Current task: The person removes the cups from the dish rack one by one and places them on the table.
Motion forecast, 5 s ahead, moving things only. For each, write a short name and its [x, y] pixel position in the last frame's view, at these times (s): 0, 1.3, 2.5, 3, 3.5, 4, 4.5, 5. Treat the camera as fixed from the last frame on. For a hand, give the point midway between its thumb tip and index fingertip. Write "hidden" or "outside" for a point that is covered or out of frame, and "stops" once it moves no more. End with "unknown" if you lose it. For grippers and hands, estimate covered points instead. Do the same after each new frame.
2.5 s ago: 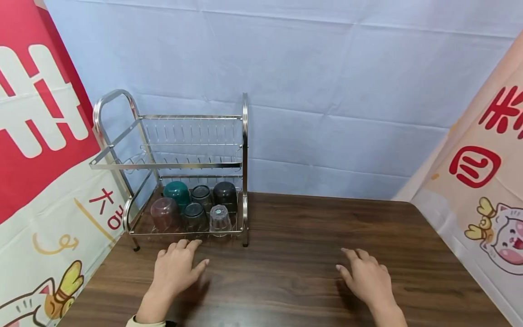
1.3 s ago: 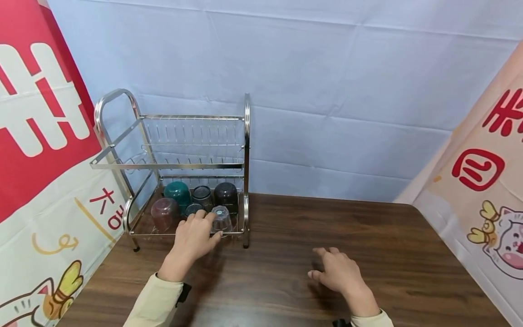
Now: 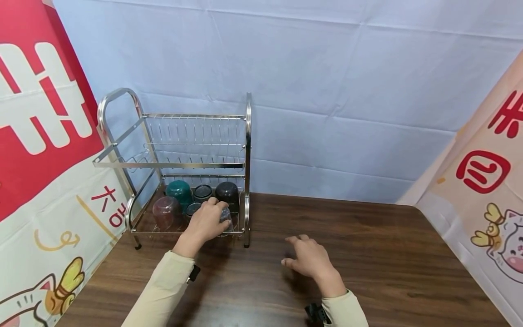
small clear glass: [223, 219] [223, 218] [226, 218] [227, 222] [235, 228] [244, 235] [249, 235] [255, 234]
left hand: [235, 213] [236, 212] [231, 208] [230, 215] [235, 224] [242, 231] [244, 228] [239, 220]
right hand: [289, 250] [270, 243] [270, 233] [269, 231] [267, 226] [263, 226] [263, 227] [269, 224]

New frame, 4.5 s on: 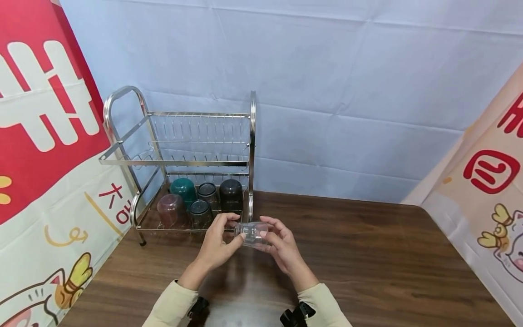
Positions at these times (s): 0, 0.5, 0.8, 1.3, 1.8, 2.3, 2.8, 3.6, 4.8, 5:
small clear glass: [253, 233] [259, 233] [261, 231] [266, 231] [270, 225] [273, 220] [274, 214] stops
left hand: [248, 227] [242, 218] [241, 215] [242, 208] [242, 203] [241, 195] [241, 191] [246, 185] stops
right hand: [267, 225] [273, 223] [273, 221] [276, 218] [275, 215] [274, 210] [274, 206] [271, 202] stops

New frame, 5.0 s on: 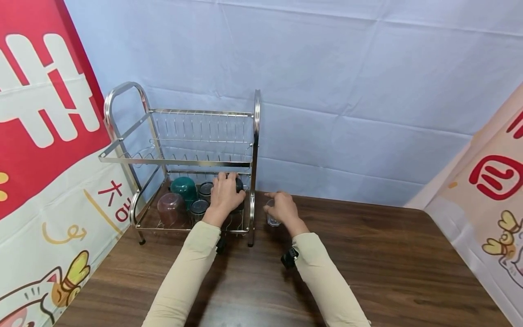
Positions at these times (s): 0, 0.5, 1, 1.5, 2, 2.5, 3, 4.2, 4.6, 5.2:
large black cup: [235, 192] [234, 193] [234, 196] [235, 199] [235, 205] [236, 213] [237, 222] [245, 233] [251, 236] [260, 239]
left hand: [246, 183] [245, 185] [244, 189] [245, 191] [246, 197] [245, 205] [242, 208] [239, 220] [242, 225] [249, 230]
right hand: [271, 200] [271, 205] [274, 213] [276, 222] [277, 226] [278, 231] [278, 231] [282, 228] stops

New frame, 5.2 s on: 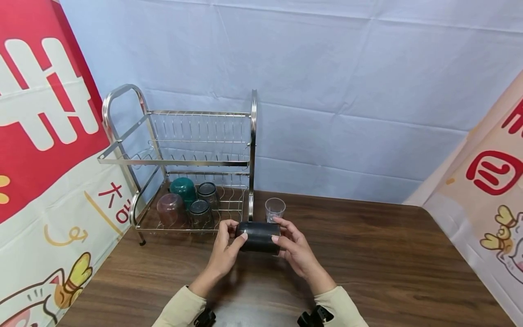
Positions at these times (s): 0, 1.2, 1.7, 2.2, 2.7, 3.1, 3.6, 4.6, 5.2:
large black cup: [258, 237] [271, 234] [283, 230] [291, 224] [295, 218] [297, 214] stops
left hand: [247, 229] [240, 228] [232, 222] [225, 215] [218, 207] [216, 206] [215, 205] [215, 204] [215, 200]
right hand: [280, 227] [289, 226] [293, 222] [299, 216] [300, 209] [299, 203] [297, 200] stops

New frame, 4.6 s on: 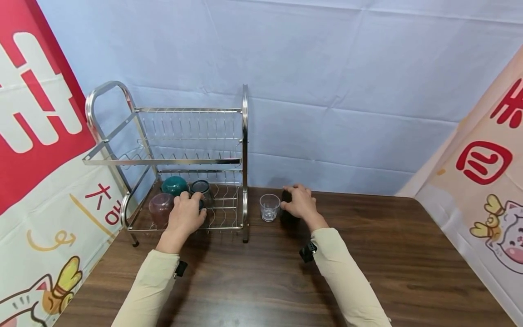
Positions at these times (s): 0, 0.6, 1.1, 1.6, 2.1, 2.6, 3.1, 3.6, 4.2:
smoky gray glass: [195, 213] [198, 207] [200, 206] [204, 209] [208, 215] [216, 222] [222, 228] [234, 234] [244, 236]
left hand: [210, 203] [209, 198] [212, 198] [215, 201] [218, 206] [223, 210] [227, 214] [233, 220] [238, 224]
right hand: [288, 194] [290, 195] [296, 199] [298, 206] [295, 215] [289, 220] [287, 226] stops

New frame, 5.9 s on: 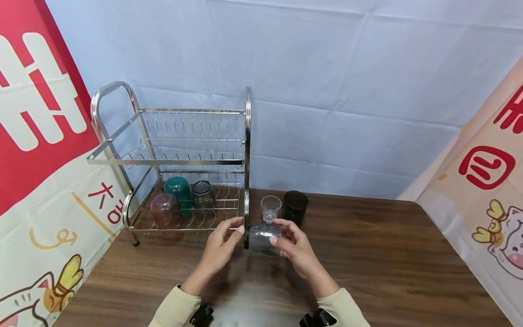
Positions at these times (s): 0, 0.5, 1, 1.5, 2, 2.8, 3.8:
smoky gray glass: [263, 238] [273, 241] [285, 236] [299, 231] [309, 228] [316, 223] [317, 215]
left hand: [249, 222] [237, 218] [228, 209] [221, 202] [218, 197] [218, 194] [220, 189]
right hand: [279, 230] [288, 232] [299, 227] [312, 221] [317, 218] [322, 212] [318, 206]

